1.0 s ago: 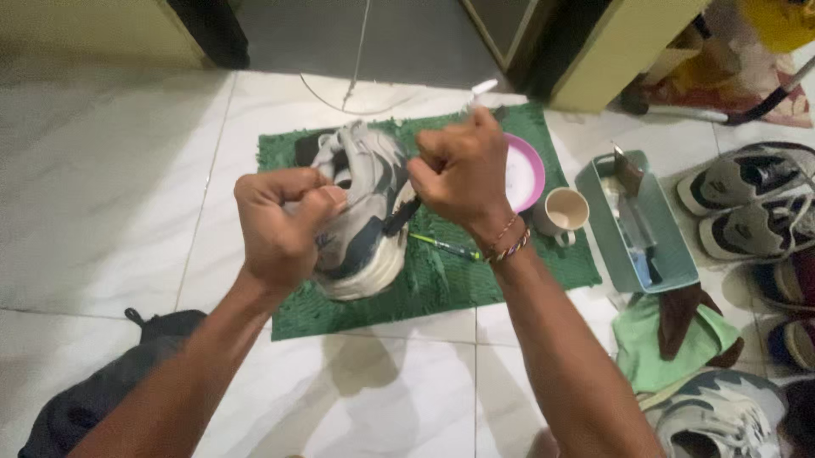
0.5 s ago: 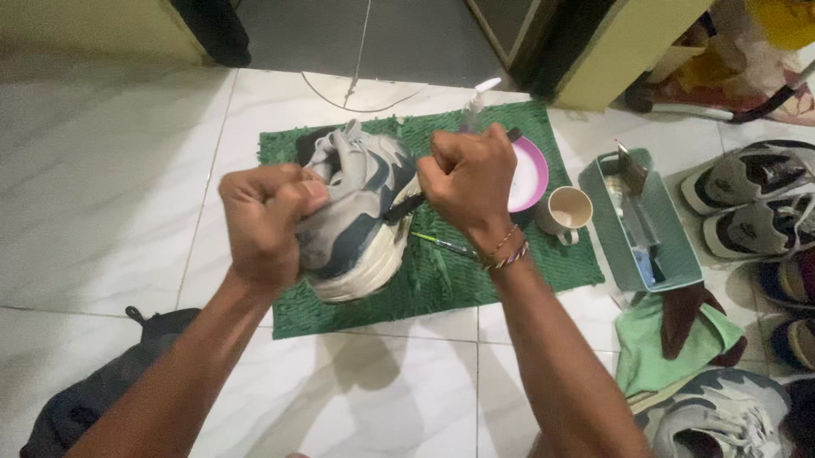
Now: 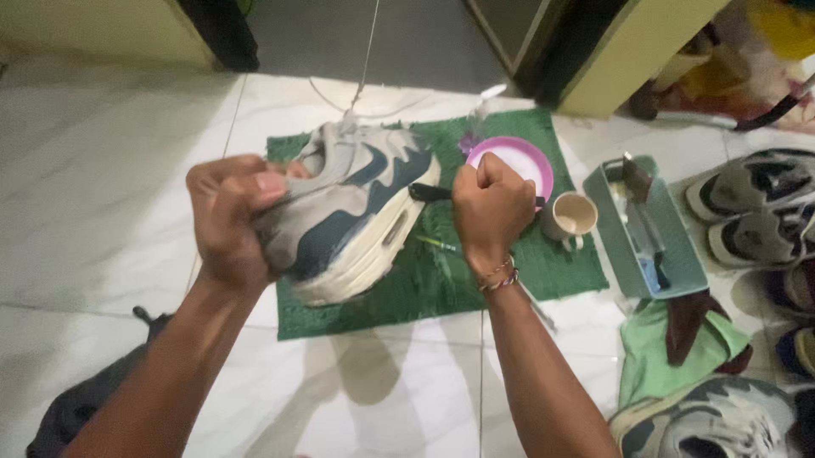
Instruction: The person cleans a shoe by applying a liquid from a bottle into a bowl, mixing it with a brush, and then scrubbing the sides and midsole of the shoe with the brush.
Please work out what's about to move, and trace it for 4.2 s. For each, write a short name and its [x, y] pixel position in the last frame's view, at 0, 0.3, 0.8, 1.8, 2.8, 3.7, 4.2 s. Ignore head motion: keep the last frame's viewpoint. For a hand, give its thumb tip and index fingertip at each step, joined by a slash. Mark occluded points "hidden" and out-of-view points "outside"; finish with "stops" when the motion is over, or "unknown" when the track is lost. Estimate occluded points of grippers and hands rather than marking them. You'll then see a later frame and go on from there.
black scrubbing brush: [439, 195] [426, 205] [410, 209] [395, 235] [388, 256] [396, 227] [392, 232]
left hand: [274, 183]/[257, 226] [282, 185]/[264, 232] [297, 190]/[276, 231] [312, 169]/[311, 212] [340, 195]/[318, 229] [318, 195]/[288, 228] [302, 181]/[275, 224]
right hand: [454, 178]/[462, 208] [443, 179]/[446, 204] [430, 190]/[440, 219] [418, 198]/[431, 224] [404, 180]/[426, 200] [415, 186]/[431, 210] [412, 191]/[428, 216]

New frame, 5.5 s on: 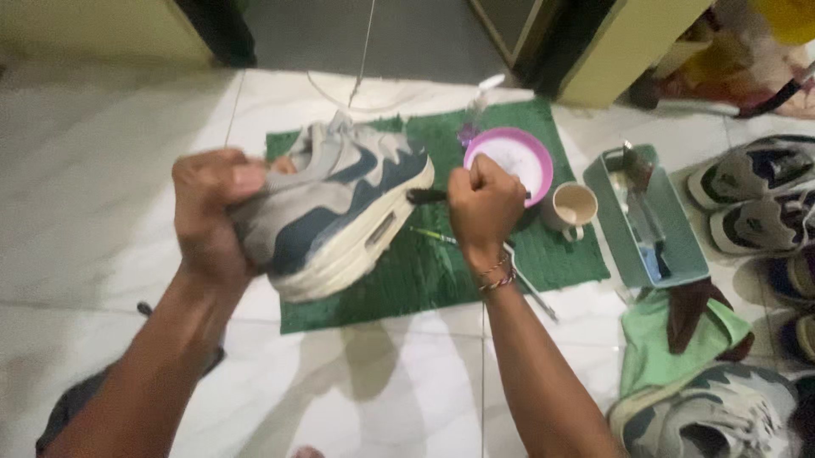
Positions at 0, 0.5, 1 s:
black scrubbing brush: [436, 196] [426, 206] [407, 219]
left hand: [248, 183]/[232, 221] [245, 171]/[232, 215] [272, 202]/[253, 239]
right hand: [448, 172]/[451, 198] [452, 179]/[457, 209] [417, 182]/[438, 202]

